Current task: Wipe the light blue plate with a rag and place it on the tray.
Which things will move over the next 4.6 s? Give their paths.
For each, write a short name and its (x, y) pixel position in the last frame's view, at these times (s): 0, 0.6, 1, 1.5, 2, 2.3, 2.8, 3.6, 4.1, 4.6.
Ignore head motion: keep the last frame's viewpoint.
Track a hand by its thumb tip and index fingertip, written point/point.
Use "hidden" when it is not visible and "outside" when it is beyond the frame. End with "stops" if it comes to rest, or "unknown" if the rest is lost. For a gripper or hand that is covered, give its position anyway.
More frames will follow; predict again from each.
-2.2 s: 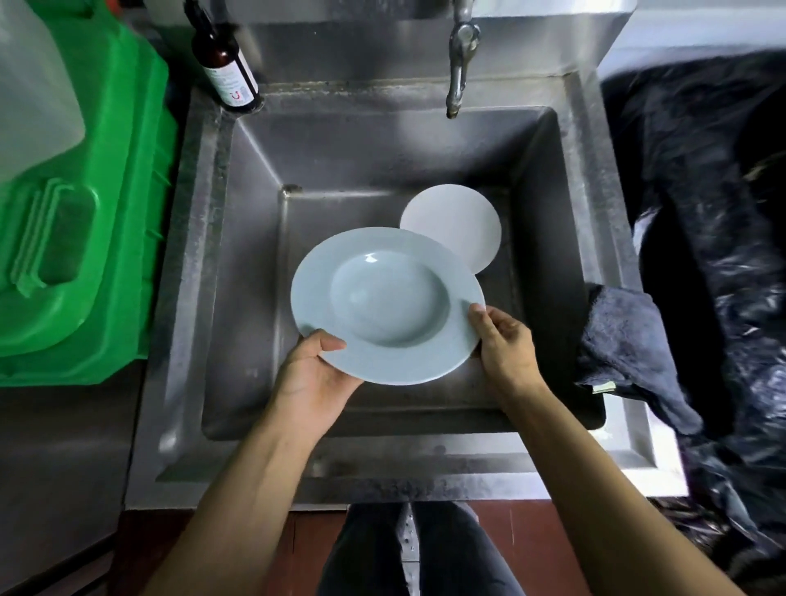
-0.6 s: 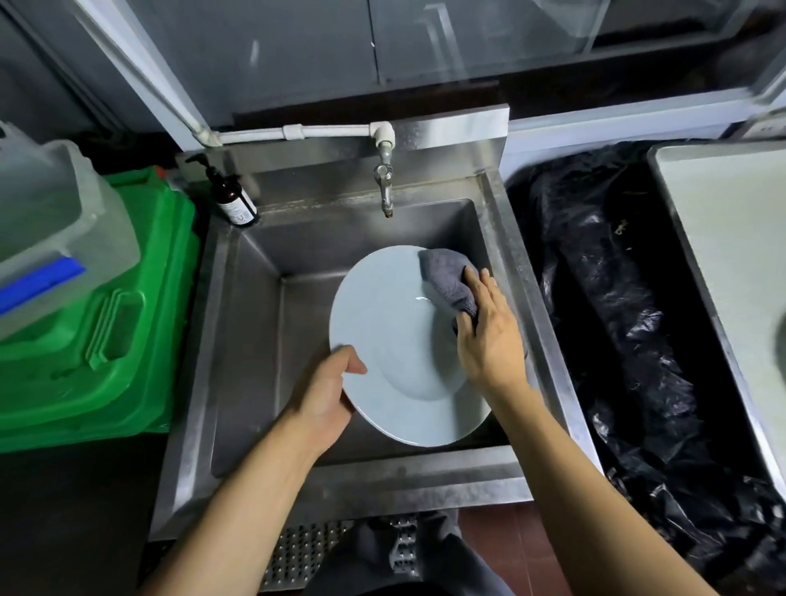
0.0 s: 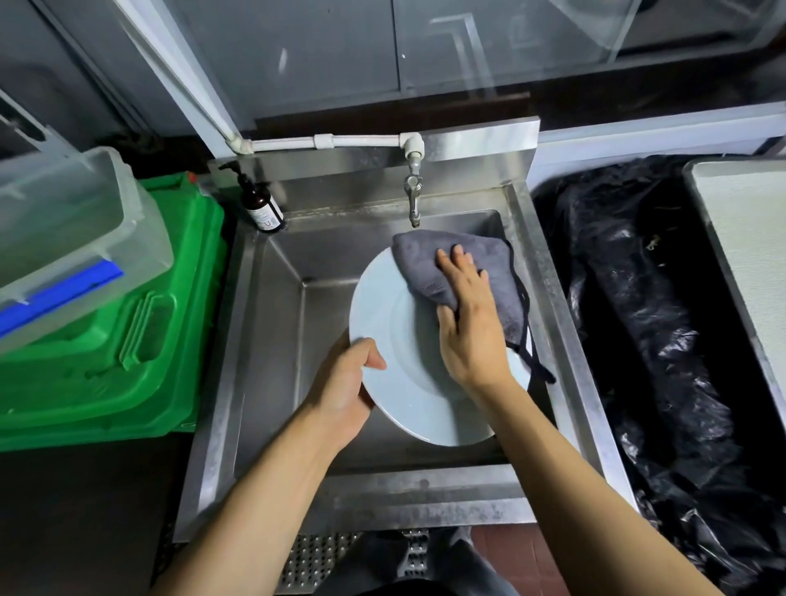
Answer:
light blue plate: (436, 342) (427, 317) (399, 318) (410, 330) (397, 316) (401, 322) (397, 307) (381, 289) (378, 290) (396, 308)
dark gray rag: (464, 283) (400, 323) (412, 342) (409, 278) (350, 270) (374, 248) (401, 281) (451, 307) (373, 328) (399, 295)
left hand: (381, 367)/(398, 337) (368, 331)/(388, 305) (345, 341)/(360, 316) (356, 357)/(382, 318) (347, 345)/(366, 314) (342, 349)/(368, 310) (352, 335)/(374, 295) (319, 266)/(327, 263) (313, 267)/(334, 268) (337, 277)/(360, 271)
right hand: (446, 306)/(445, 257) (376, 328)/(397, 281) (398, 364)/(400, 324) (398, 275)/(409, 242) (354, 276)/(354, 260) (378, 245)/(388, 213) (400, 285)/(396, 269) (454, 312)/(468, 288) (352, 358)/(365, 312) (376, 292)/(379, 267)

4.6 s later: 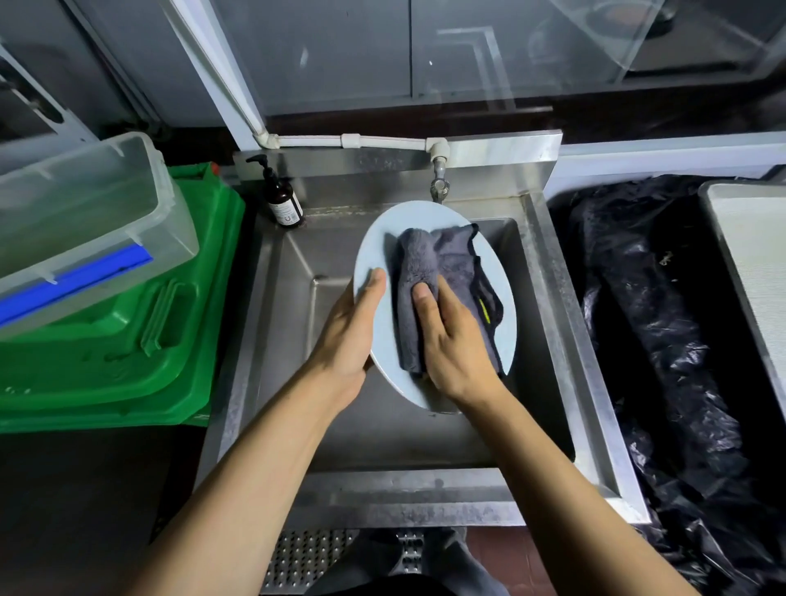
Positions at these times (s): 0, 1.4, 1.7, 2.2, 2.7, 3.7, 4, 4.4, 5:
light blue plate: (436, 306) (420, 309) (415, 300) (414, 289) (422, 295) (426, 331) (420, 325) (417, 320) (400, 330)
dark gray rag: (443, 292) (377, 284) (381, 310) (484, 306) (432, 290) (505, 311) (519, 321) (524, 327) (476, 285)
left hand: (381, 272)/(401, 268) (356, 266)/(382, 261) (340, 262)/(378, 276) (347, 252)/(363, 251) (363, 249)/(377, 250) (330, 310)/(339, 319) (336, 310)/(354, 319) (315, 290)/(349, 296) (326, 272)/(356, 291)
right hand: (417, 289)/(416, 266) (390, 280)/(358, 283) (394, 324)/(376, 351) (486, 313)/(492, 293) (414, 298)/(396, 293) (485, 312)/(492, 339) (486, 309)/(483, 325) (507, 309)/(495, 322) (469, 288)/(461, 281)

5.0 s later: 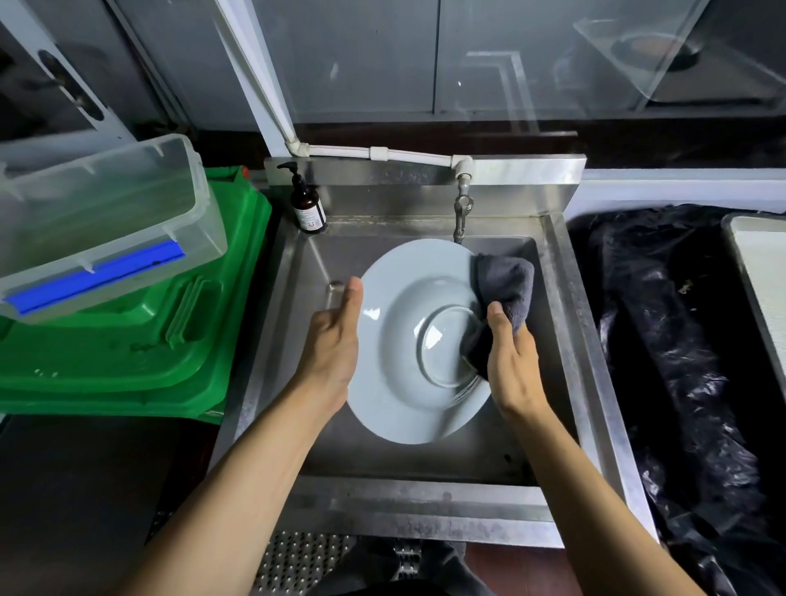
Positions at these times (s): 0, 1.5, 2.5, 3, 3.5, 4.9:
light blue plate: (425, 340) (410, 314) (419, 361) (415, 350) (411, 336) (402, 348)
dark gray rag: (500, 301) (444, 360) (440, 275) (438, 283) (405, 326) (418, 337)
left hand: (357, 279)/(384, 299) (312, 264)/(339, 281) (352, 282)/(375, 301) (340, 277)/(359, 319) (324, 278)/(353, 318) (313, 286)/(321, 304)
right hand: (494, 304)/(484, 296) (424, 432)/(437, 379) (446, 299)/(434, 299) (432, 324)/(416, 306) (390, 407)/(387, 342) (423, 407)/(425, 352)

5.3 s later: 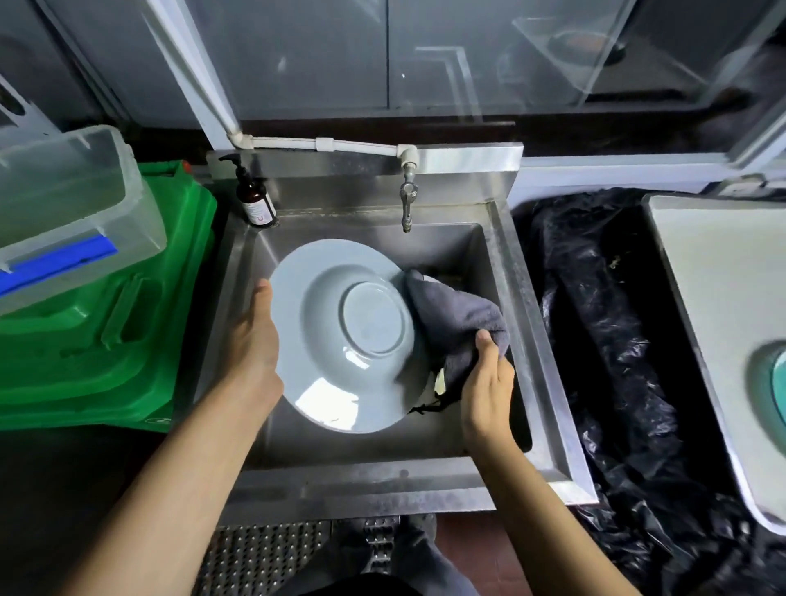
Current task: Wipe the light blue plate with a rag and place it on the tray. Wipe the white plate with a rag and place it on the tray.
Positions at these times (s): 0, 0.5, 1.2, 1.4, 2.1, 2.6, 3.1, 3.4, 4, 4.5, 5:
light blue plate: (348, 335) (385, 350) (434, 326) (443, 310) (531, 356) (672, 388) outside outside outside outside outside
dark gray rag: (456, 328) (538, 368) (536, 381) stops
left hand: (261, 278)/(278, 298) (322, 290)/(332, 311) (361, 287)/(383, 293) (349, 275)/(386, 287) (476, 303)/(487, 293) (670, 330)/(673, 321) outside outside outside (758, 338)/(779, 331) (554, 336)/(576, 326)
right hand: (495, 335)/(470, 349) (514, 392)/(531, 369) (540, 346)/(532, 327) (531, 329)/(537, 353) (661, 371)/(632, 386) outside outside outside outside outside (643, 332)/(632, 315)

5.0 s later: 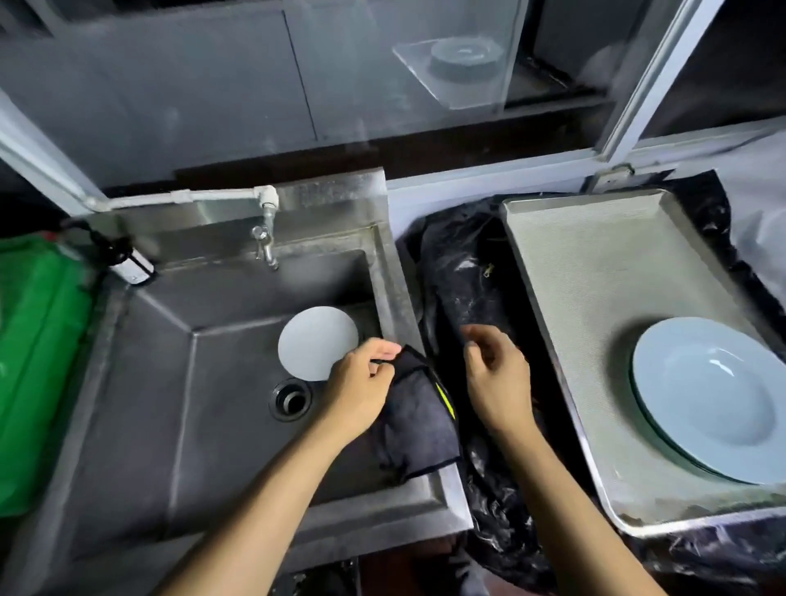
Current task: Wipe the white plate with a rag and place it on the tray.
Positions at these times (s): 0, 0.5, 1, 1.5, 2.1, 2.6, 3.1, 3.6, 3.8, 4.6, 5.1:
dark gray rag: (415, 415) (415, 415) (415, 415) (415, 415) (415, 415) (415, 415) (415, 415) (415, 415) (420, 402) (404, 343) (274, 333)
white plate: (318, 343) (318, 343) (318, 343) (315, 342) (277, 355) (244, 385) (229, 383) (219, 378) (223, 378) (245, 378) (228, 371)
left hand: (372, 367)/(394, 353) (229, 406)/(246, 392) (261, 378)/(269, 365) (280, 364)/(287, 357) (248, 389)/(248, 379) (208, 411)/(211, 404) (196, 414)/(209, 385) (189, 420)/(210, 379) (189, 420)/(209, 377) (205, 418)/(231, 382) (188, 408)/(204, 381)
right hand: (464, 349)/(453, 332) (311, 386)/(303, 374) (336, 353)/(337, 339) (350, 345)/(357, 338) (313, 341)/(315, 331) (288, 369)/(290, 372) (279, 401)/(280, 394) (312, 398)/(323, 382) (352, 422)/(376, 382) (384, 357)/(394, 336) (231, 372)/(261, 321)

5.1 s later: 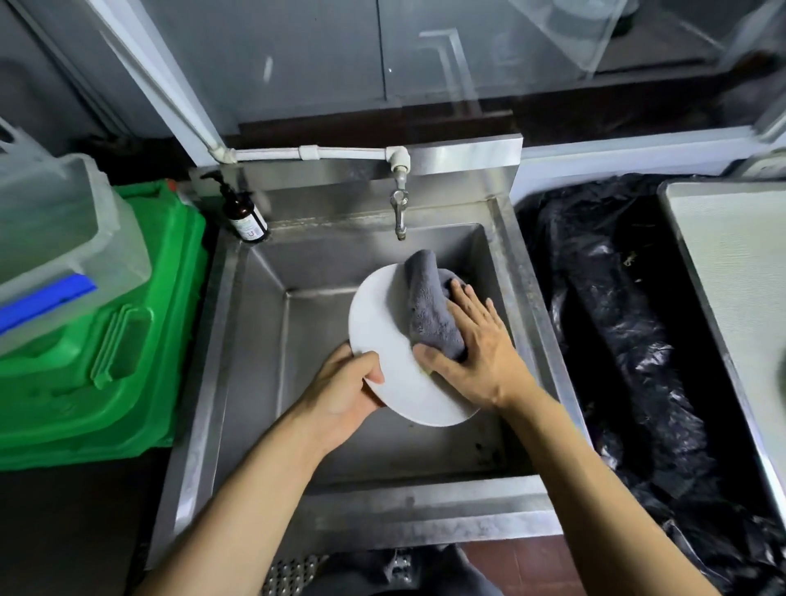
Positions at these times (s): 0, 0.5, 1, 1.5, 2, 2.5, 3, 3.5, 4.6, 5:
dark gray rag: (435, 307) (404, 278) (397, 260) (370, 282) (381, 331) (450, 282) (398, 236) (400, 243) (381, 321) (433, 273)
white plate: (415, 344) (395, 339) (384, 328) (385, 319) (361, 287) (365, 289) (377, 307) (383, 308) (350, 282) (362, 294)
left hand: (377, 378)/(393, 352) (358, 364)/(372, 343) (345, 359)/(365, 333) (340, 355)/(364, 325) (316, 333)/(339, 306) (324, 337)/(346, 307) (339, 351)/(355, 319) (345, 349)/(362, 321) (311, 333)/(331, 301) (324, 345)/(339, 311)
right hand: (421, 347)/(433, 294) (380, 324)/(383, 269) (379, 302)/(376, 272) (361, 317)/(359, 324) (388, 366)/(398, 382) (444, 302)/(438, 309) (373, 267)/(377, 244) (372, 283)/(369, 264) (391, 358)/(402, 375) (430, 301)/(426, 292)

